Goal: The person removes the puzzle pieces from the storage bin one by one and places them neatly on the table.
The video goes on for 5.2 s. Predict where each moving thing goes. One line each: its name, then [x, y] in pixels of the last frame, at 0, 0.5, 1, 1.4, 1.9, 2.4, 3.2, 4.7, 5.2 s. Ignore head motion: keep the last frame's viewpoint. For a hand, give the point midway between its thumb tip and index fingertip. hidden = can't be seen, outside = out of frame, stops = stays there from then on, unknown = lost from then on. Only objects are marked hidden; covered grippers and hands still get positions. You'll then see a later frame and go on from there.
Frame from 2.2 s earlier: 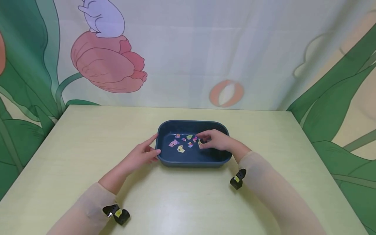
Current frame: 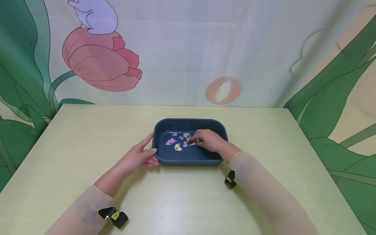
cream puzzle piece with thin tail: [193, 143] [193, 142] [192, 141] [191, 142] [192, 141] [190, 141] [187, 144] [199, 134] [209, 132]
right hand: [192, 139] [194, 139] [191, 142] [190, 142] [188, 143] [190, 142] [186, 144] [197, 134] [206, 134]

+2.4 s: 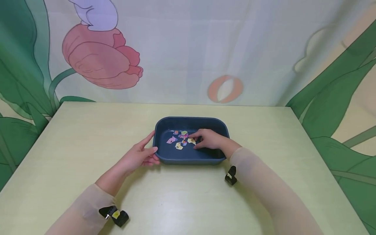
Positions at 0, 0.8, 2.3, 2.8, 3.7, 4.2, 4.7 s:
cream puzzle piece with thin tail: [192, 140] [188, 143] [201, 133] [211, 131] [226, 131] [233, 130] [236, 132]
right hand: [191, 141] [188, 143] [198, 133] [207, 133] [221, 131] [227, 130] [231, 132]

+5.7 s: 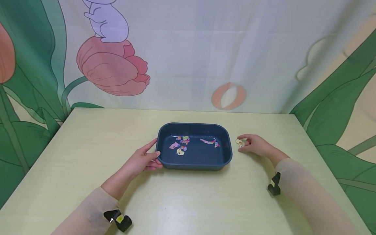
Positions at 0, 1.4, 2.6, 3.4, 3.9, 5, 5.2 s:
small rainbow triangular puzzle piece: [217, 144] [217, 144] [194, 145] [194, 146] [190, 144] [208, 136] [211, 136]
long curved pink puzzle piece: [207, 142] [207, 142] [186, 147] stops
right hand: [234, 142] [212, 132] [193, 142] [194, 144] [190, 142] [207, 135] [210, 135]

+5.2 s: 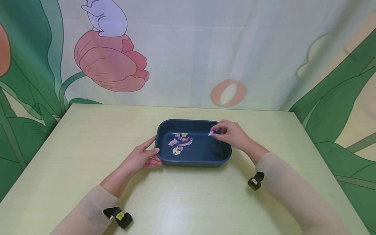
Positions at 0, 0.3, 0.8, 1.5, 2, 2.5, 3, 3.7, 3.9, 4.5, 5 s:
small rainbow triangular puzzle piece: [211, 133] [217, 134] [235, 134] [248, 137] [249, 142] stops
right hand: [210, 132] [215, 133] [230, 133] [243, 136] [245, 140] [242, 132] [224, 124] [197, 130] [189, 134] [178, 145] [177, 148]

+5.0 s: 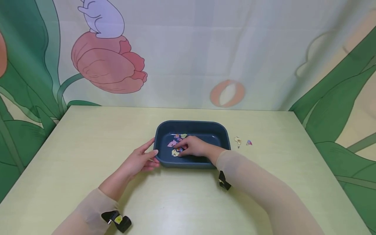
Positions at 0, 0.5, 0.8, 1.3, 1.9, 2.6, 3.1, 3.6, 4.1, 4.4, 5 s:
rounded cream puzzle piece: [175, 153] [175, 153] [175, 147] [189, 139] [209, 135] [225, 136] [235, 137] [246, 137] [257, 139] [258, 142] [259, 144]
right hand: [176, 150] [177, 149] [177, 145] [190, 138] [210, 134] [224, 135] [232, 136] [243, 136] [252, 138] [254, 139] [255, 141]

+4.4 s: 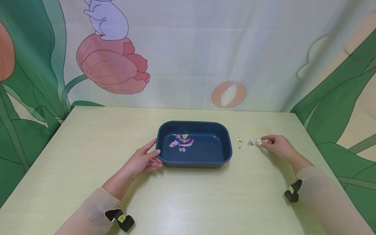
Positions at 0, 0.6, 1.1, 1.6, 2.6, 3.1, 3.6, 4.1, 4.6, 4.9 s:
right hand: [255, 140] [256, 141] [248, 133] [230, 130] [191, 129] [182, 133] [186, 136] [188, 139] [183, 142] [181, 143]

